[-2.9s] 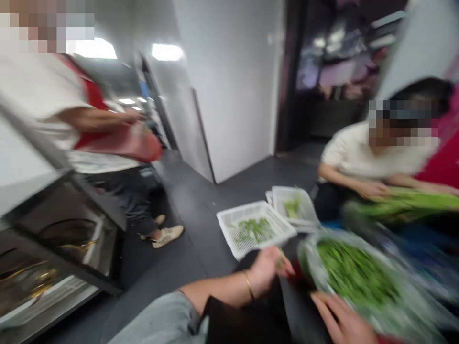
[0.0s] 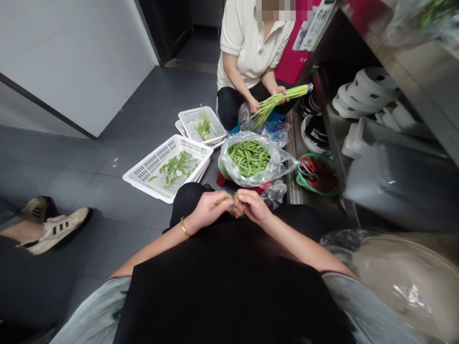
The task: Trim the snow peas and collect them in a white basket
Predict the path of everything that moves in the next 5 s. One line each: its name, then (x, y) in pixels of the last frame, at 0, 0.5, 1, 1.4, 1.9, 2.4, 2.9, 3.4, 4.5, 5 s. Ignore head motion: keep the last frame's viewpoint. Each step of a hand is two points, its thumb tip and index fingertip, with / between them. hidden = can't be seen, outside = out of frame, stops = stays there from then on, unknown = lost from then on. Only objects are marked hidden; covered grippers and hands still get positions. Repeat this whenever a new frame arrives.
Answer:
handful of snow peas: hidden (202, 188) (224, 192) (221, 197) (213, 191) (204, 186) (196, 180) (208, 189) (214, 192) (218, 200)
green snow pea pod: hidden hidden (245, 176) (230, 205) (223, 216) (229, 209) hidden hidden hidden hidden
green snow pea pod: hidden hidden hidden hidden hidden hidden hidden hidden (225, 199) (219, 213)
left hand: (234, 202)/(234, 209) (204, 180)/(205, 183) (236, 192)/(237, 190) (234, 196)/(231, 201) (231, 205)/(227, 214) (235, 213)/(236, 212) (199, 171)/(198, 177) (218, 185)/(212, 187) (229, 191)/(224, 198) (227, 202)/(225, 212)
right hand: (238, 196)/(239, 206) (252, 180)/(253, 179) (251, 173)/(251, 177) (234, 208)/(239, 213) (253, 192)/(249, 185) (239, 201)/(244, 213) (251, 199)/(250, 204) (246, 167)/(251, 167) (230, 209)/(233, 212) (256, 185)/(254, 182)

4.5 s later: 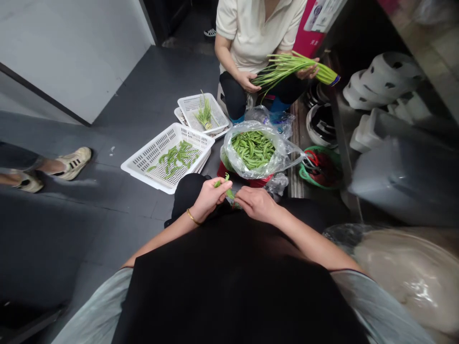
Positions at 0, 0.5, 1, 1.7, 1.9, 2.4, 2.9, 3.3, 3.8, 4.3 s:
handful of snow peas: (218, 183) (222, 192) (223, 198) (223, 194) (226, 194) (214, 185) (217, 178) (217, 178) (223, 189) (223, 191)
green snow pea pod: (229, 191) (223, 205) (234, 197) (231, 186) hidden hidden hidden hidden hidden hidden
green snow pea pod: hidden hidden hidden hidden hidden hidden (265, 155) (234, 185) (234, 201) (228, 207)
left hand: (234, 182)/(228, 190) (232, 194)/(229, 204) (238, 204)/(240, 203) (230, 188)/(236, 181) (233, 183)/(236, 186) (220, 177)/(221, 175) (232, 177)/(233, 182) (234, 178)/(233, 180) (239, 195)/(242, 192) (238, 200)/(240, 200)
right hand: (235, 201)/(237, 204) (264, 177)/(260, 174) (244, 194)/(241, 203) (241, 195)/(244, 204) (244, 196)/(249, 206) (267, 180)/(270, 180) (265, 158)/(266, 157) (243, 192)/(242, 187) (241, 203)/(241, 207) (243, 199)/(245, 200)

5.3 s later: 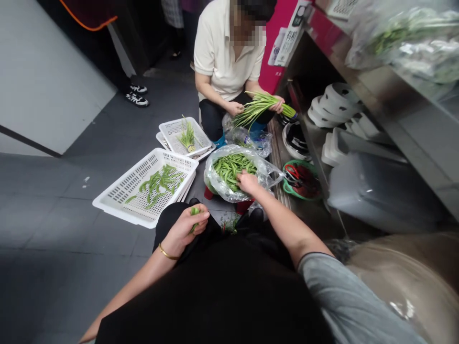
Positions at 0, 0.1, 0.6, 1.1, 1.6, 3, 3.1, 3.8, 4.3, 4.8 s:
handful of snow peas: (194, 218) (196, 215) (216, 215) (226, 227) (207, 229) (196, 206) (199, 212) (203, 209) (201, 210) (210, 215)
green snow pea pod: hidden (240, 179) (228, 217) (233, 241) (220, 233) hidden hidden hidden hidden hidden
green snow pea pod: hidden hidden hidden hidden hidden hidden hidden hidden (246, 176) (223, 224)
left hand: (210, 214)/(205, 216) (213, 211)/(210, 213) (233, 213)/(230, 209) (243, 235)/(241, 231) (223, 240)/(224, 235) (200, 196)/(202, 192) (206, 203)/(210, 197) (219, 207)/(217, 212) (218, 205)/(216, 209) (226, 213)/(224, 216)
right hand: (238, 182)/(239, 180) (239, 183)/(242, 182) (231, 227)/(234, 224) (266, 220)/(262, 224) (227, 232)/(230, 235) (240, 195)/(242, 197) (237, 176)/(240, 178) (244, 172)/(246, 173) (245, 179)/(245, 178) (230, 206)/(230, 205)

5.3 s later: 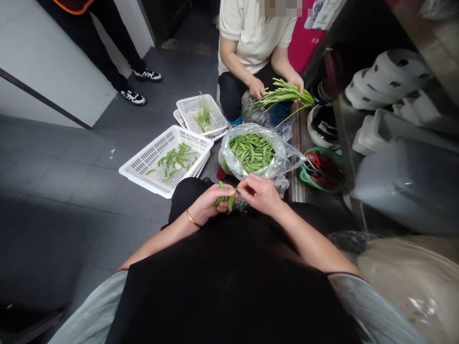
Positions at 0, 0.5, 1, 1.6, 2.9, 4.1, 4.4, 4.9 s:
handful of snow peas: (221, 199) (216, 184) (224, 194) (216, 188) (215, 203) (198, 177) (208, 183) (222, 193)
green snow pea pod: (232, 201) (231, 189) (233, 193) hidden hidden hidden hidden hidden
left hand: (236, 193)/(233, 198) (229, 182)/(226, 183) (241, 199)/(237, 201) (227, 185)/(226, 182) (230, 206)/(229, 206) (198, 168)/(199, 169) (211, 172)/(214, 175) (235, 184)/(237, 185)
right hand: (239, 189)/(240, 194) (240, 198)/(238, 194) (235, 188)/(234, 194) (249, 157)/(255, 159) (257, 191)/(255, 186) (250, 199)/(251, 206) (252, 168)/(255, 170) (254, 168)/(254, 170)

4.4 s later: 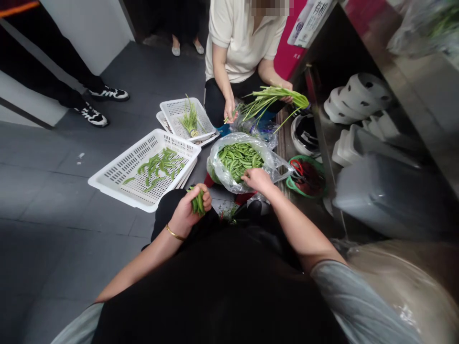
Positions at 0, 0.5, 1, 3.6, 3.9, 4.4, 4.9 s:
handful of snow peas: (197, 201) (212, 209) (208, 221) (139, 207) (142, 195) (149, 178) (149, 178)
green snow pea pod: hidden (237, 184) (222, 236) hidden hidden hidden hidden
left hand: (202, 189)/(205, 192) (227, 201)/(229, 200) (225, 220)/(224, 225) (114, 203)/(117, 207) (131, 185)/(131, 186) (132, 185)/(132, 184) (151, 182)/(150, 179)
right hand: (242, 179)/(245, 181) (246, 182)/(246, 183) (226, 210)/(227, 213) (234, 219)/(242, 215) (232, 216)/(243, 220) (240, 205)/(243, 211) (273, 163)/(285, 157)

